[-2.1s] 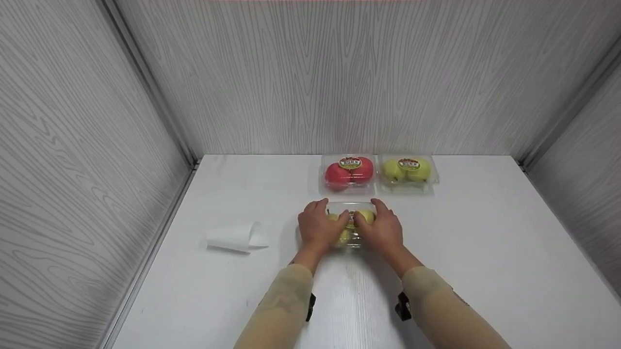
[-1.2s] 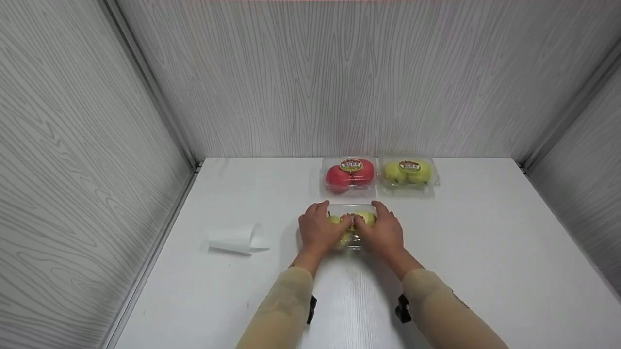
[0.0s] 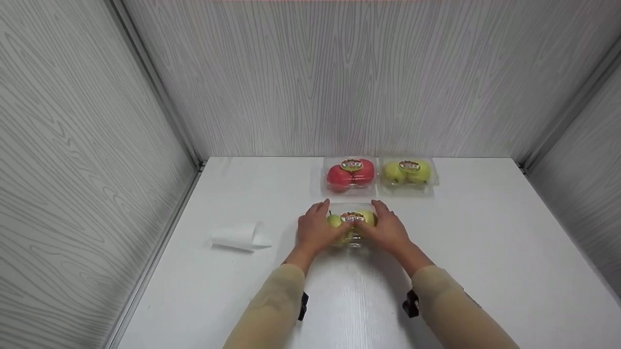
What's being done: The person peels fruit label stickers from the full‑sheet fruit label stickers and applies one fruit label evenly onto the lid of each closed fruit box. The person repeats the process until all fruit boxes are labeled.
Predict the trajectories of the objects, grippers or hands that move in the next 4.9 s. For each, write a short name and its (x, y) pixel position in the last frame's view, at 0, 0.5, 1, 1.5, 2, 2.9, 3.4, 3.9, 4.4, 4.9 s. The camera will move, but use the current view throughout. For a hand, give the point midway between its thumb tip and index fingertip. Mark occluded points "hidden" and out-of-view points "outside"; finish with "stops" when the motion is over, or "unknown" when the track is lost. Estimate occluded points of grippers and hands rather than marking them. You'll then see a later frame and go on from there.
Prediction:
clear plastic box of yellow pears: (351, 226) (351, 226) (351, 226) (351, 226) (351, 226) (351, 226) (351, 228) (337, 224) (326, 221) (314, 216)
left hand: (336, 206) (337, 207) (336, 208) (334, 208) (335, 206) (335, 249) (334, 251) unknown
right hand: (361, 206) (361, 207) (361, 208) (364, 208) (368, 207) (375, 245) (371, 248) (357, 244) (342, 238) (330, 233)

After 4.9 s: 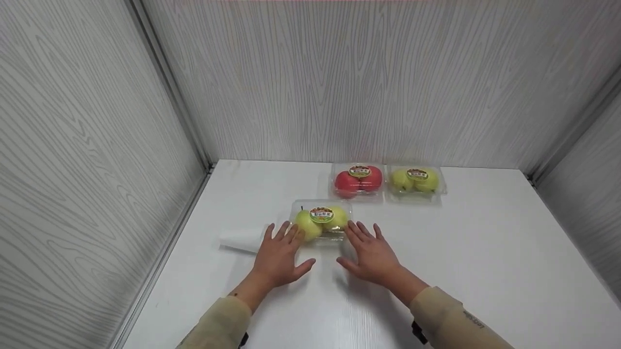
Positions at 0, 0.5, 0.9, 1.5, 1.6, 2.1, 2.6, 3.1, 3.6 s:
clear plastic box of yellow pears: (321, 221) (307, 215) (300, 210) (296, 201) (296, 199) (296, 194) (298, 189) (299, 185) (299, 181)
right hand: (337, 238) (323, 230) unknown

